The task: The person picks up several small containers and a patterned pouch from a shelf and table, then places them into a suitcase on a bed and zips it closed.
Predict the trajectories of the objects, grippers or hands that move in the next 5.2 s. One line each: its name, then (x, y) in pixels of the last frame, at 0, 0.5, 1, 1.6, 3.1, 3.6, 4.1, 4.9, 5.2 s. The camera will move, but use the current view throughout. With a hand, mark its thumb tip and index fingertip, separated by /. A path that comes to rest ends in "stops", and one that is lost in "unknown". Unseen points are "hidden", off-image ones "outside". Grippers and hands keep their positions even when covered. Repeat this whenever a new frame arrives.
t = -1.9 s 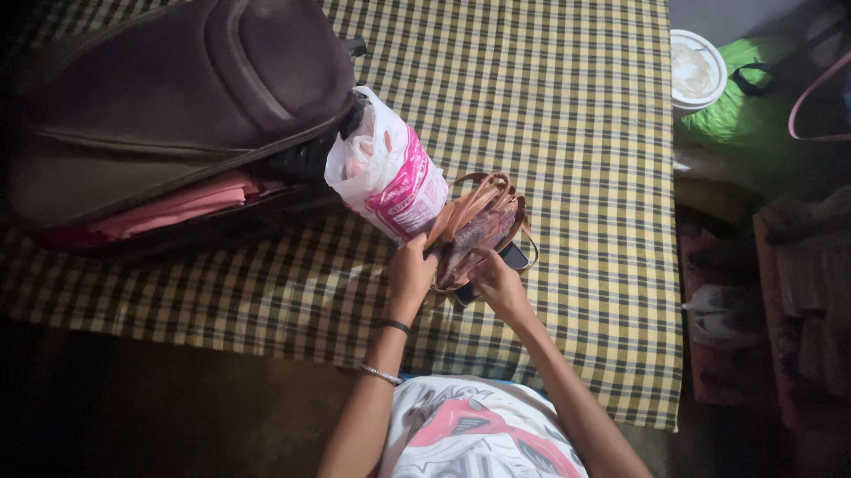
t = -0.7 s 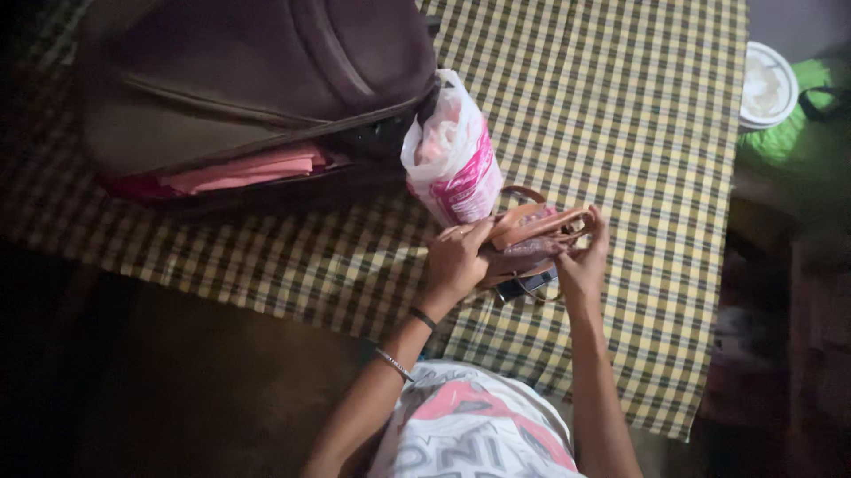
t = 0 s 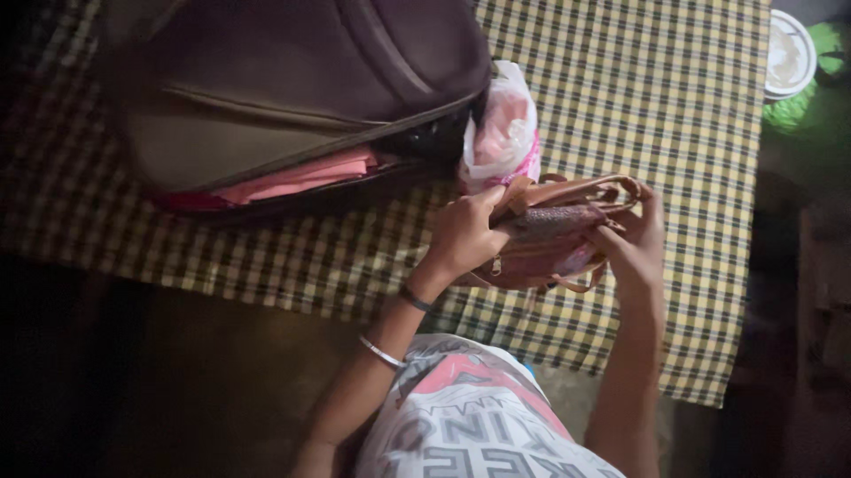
patterned handbag with brown straps: (548, 235) (540, 75) (416, 80) (401, 48) (391, 92) (391, 92) hidden hidden hidden
left hand: (510, 223)/(507, 202) (430, 112)/(422, 50) (397, 173)/(398, 135) (412, 142)/(392, 82) (548, 322)/(550, 271) (691, 423)/(725, 382) outside outside outside
right hand: (595, 226)/(623, 185) (600, 123)/(716, 43) (467, 157)/(493, 128) (447, 141)/(451, 77) (571, 297)/(606, 266) (745, 416)/(785, 410) outside outside outside

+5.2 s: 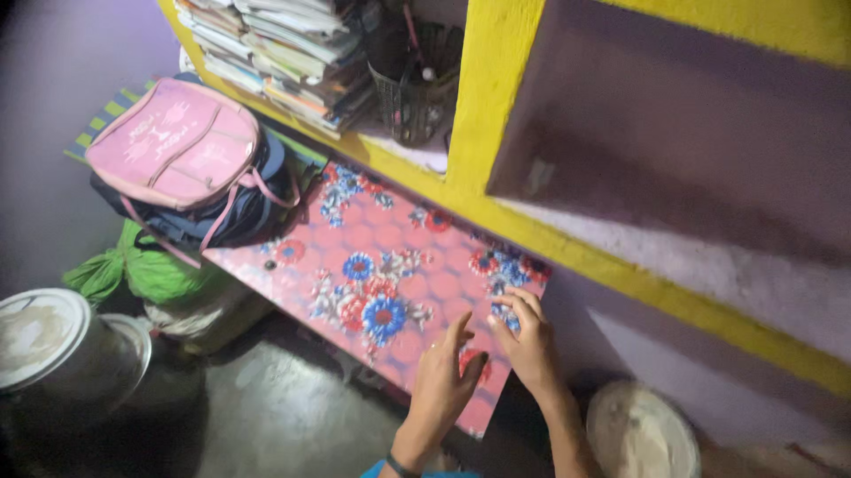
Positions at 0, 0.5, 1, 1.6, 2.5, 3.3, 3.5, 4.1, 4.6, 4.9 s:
small glass bottle with grey cap: (539, 177) (539, 177) (509, 188) (466, 222) (491, 168) (503, 175) (509, 144) (511, 71) (474, 105) (456, 138)
small pink-strapped watch: hidden hidden hidden hidden hidden hidden hidden outside (552, 42) (518, 140)
left hand: (484, 357)/(466, 310) (475, 277)/(463, 229) (468, 259)/(461, 225) (459, 249)/(457, 228) (485, 190)/(482, 173) (504, 197)/(504, 173) (509, 170)/(505, 149) (511, 99)/(507, 75) (491, 129)/(489, 107) (481, 159)/(488, 146)
right hand: (493, 320)/(498, 302) (515, 199)/(551, 172) (500, 189)/(529, 171) (467, 206)/(478, 203) outside outside outside outside (571, 19)/(562, 13) (539, 129)/(536, 121)

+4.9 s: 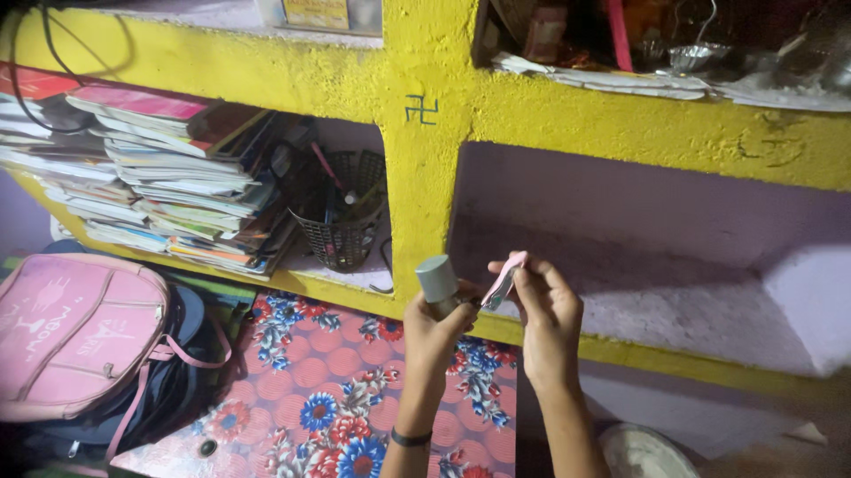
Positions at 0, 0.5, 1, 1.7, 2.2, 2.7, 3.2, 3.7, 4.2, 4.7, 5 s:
small glass bottle with grey cap: (440, 292) (437, 295) (425, 304) (442, 307) (450, 311) (467, 314) (473, 313) (476, 313) (464, 315) (398, 314) (398, 337)
small pink-strapped watch: (503, 281) (488, 287) (470, 302) (479, 307) (483, 312) (498, 321) (513, 329) (513, 328) (494, 331) (429, 310) (437, 331)
left hand: (471, 306)/(471, 288) (470, 307)/(462, 287) (464, 317)/(453, 281) (479, 314)/(471, 289) (480, 327)/(479, 293) (500, 328)/(495, 300) (502, 329)/(506, 313) (500, 333)/(502, 318) (489, 328)/(490, 315) (425, 313)/(420, 296) (428, 330)/(416, 312)
right hand: (522, 271)/(512, 257) (502, 294)/(507, 269) (488, 316)/(495, 312) (492, 324)/(491, 305) (497, 332)/(499, 316) (510, 338)/(508, 326) (525, 339)/(523, 320) (532, 330)/(534, 318) (514, 334)/(518, 325) (439, 352)/(458, 297) (457, 358)/(459, 315)

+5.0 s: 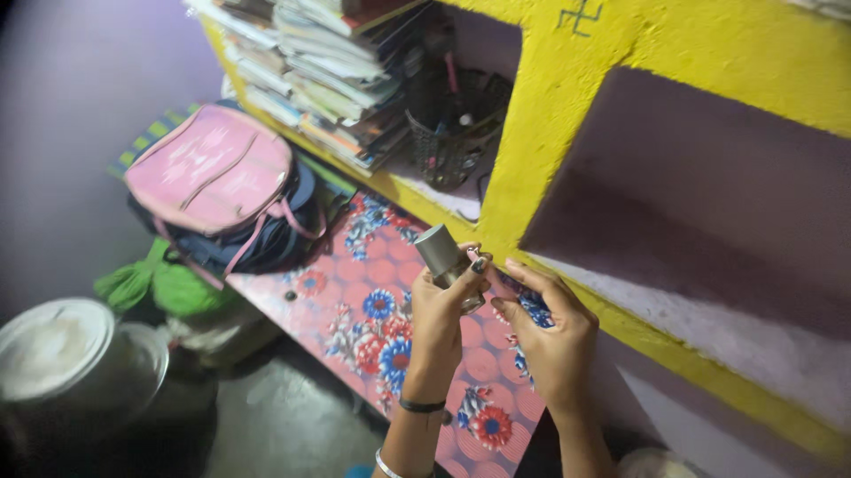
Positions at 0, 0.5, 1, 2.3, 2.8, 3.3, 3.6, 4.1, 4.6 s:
small glass bottle with grey cap: (447, 263) (456, 382) outside outside outside outside outside outside outside
small pink-strapped watch: (485, 270) (497, 372) outside outside outside outside outside outside hidden
left hand: (477, 265)/(472, 248) (489, 392)/(487, 360) outside outside outside outside outside outside unknown
right hand: (495, 301)/(513, 260) (531, 363)/(523, 346) outside outside outside outside outside outside outside

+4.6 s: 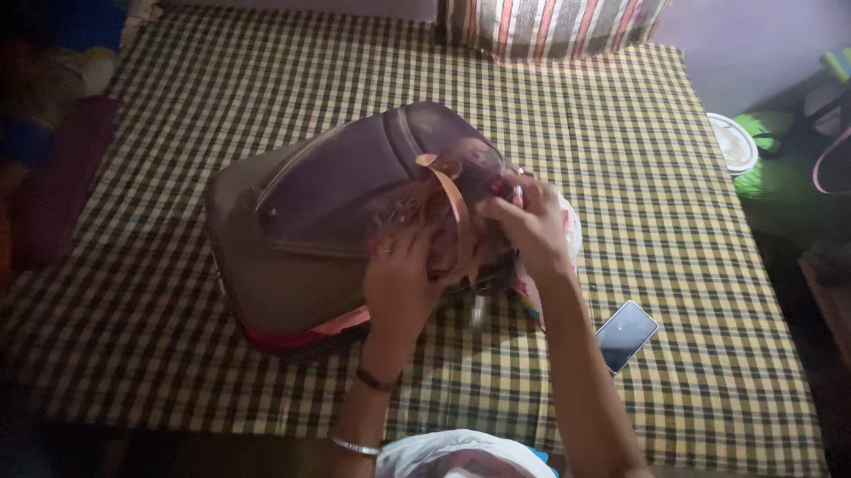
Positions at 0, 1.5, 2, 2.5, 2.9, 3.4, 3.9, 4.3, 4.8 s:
small pink-strapped watch: hidden (513, 267) (474, 275) (435, 296) (452, 292) (532, 217) (470, 247) hidden hidden
left hand: (449, 266)/(431, 222) (404, 214)/(415, 227) (410, 213)/(418, 235) (413, 213)/(424, 225) (422, 214)/(423, 236) (429, 222)/(420, 220) (402, 205)/(401, 221) (402, 207)/(409, 212) (404, 206)/(409, 208)
right hand: (487, 205)/(486, 196) (488, 265)/(495, 256) (455, 277)/(462, 270) (413, 295)/(443, 288) (436, 287)/(444, 289) (514, 214)/(536, 205) (464, 255)/(468, 247) (454, 247)/(459, 217) (460, 258)/(457, 251)

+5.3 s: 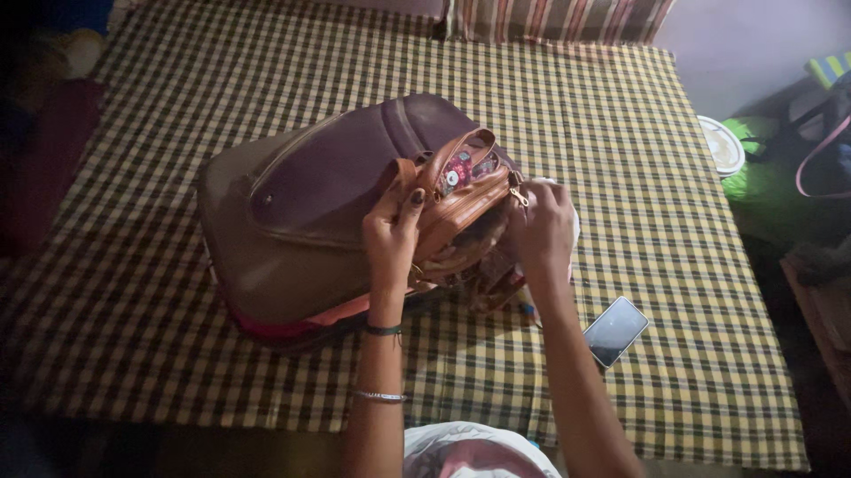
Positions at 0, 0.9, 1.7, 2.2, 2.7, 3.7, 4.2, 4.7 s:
patterned handbag with brown straps: (459, 218) (457, 217) (465, 219) (461, 222) (463, 212) (470, 203) stops
left hand: (418, 191)/(420, 182) (438, 206)/(433, 212) (463, 222)/(447, 205) (481, 192)/(453, 182) (485, 208)/(455, 189) (478, 194)/(445, 179) (471, 191)/(447, 185) (463, 189)/(441, 180)
right hand: (520, 204)/(527, 186) (518, 226)/(521, 222) (527, 221)/(521, 225) (523, 199)/(516, 194) (514, 212)/(516, 202) (517, 223)/(523, 218) (517, 229)/(517, 221) (503, 239)/(501, 230)

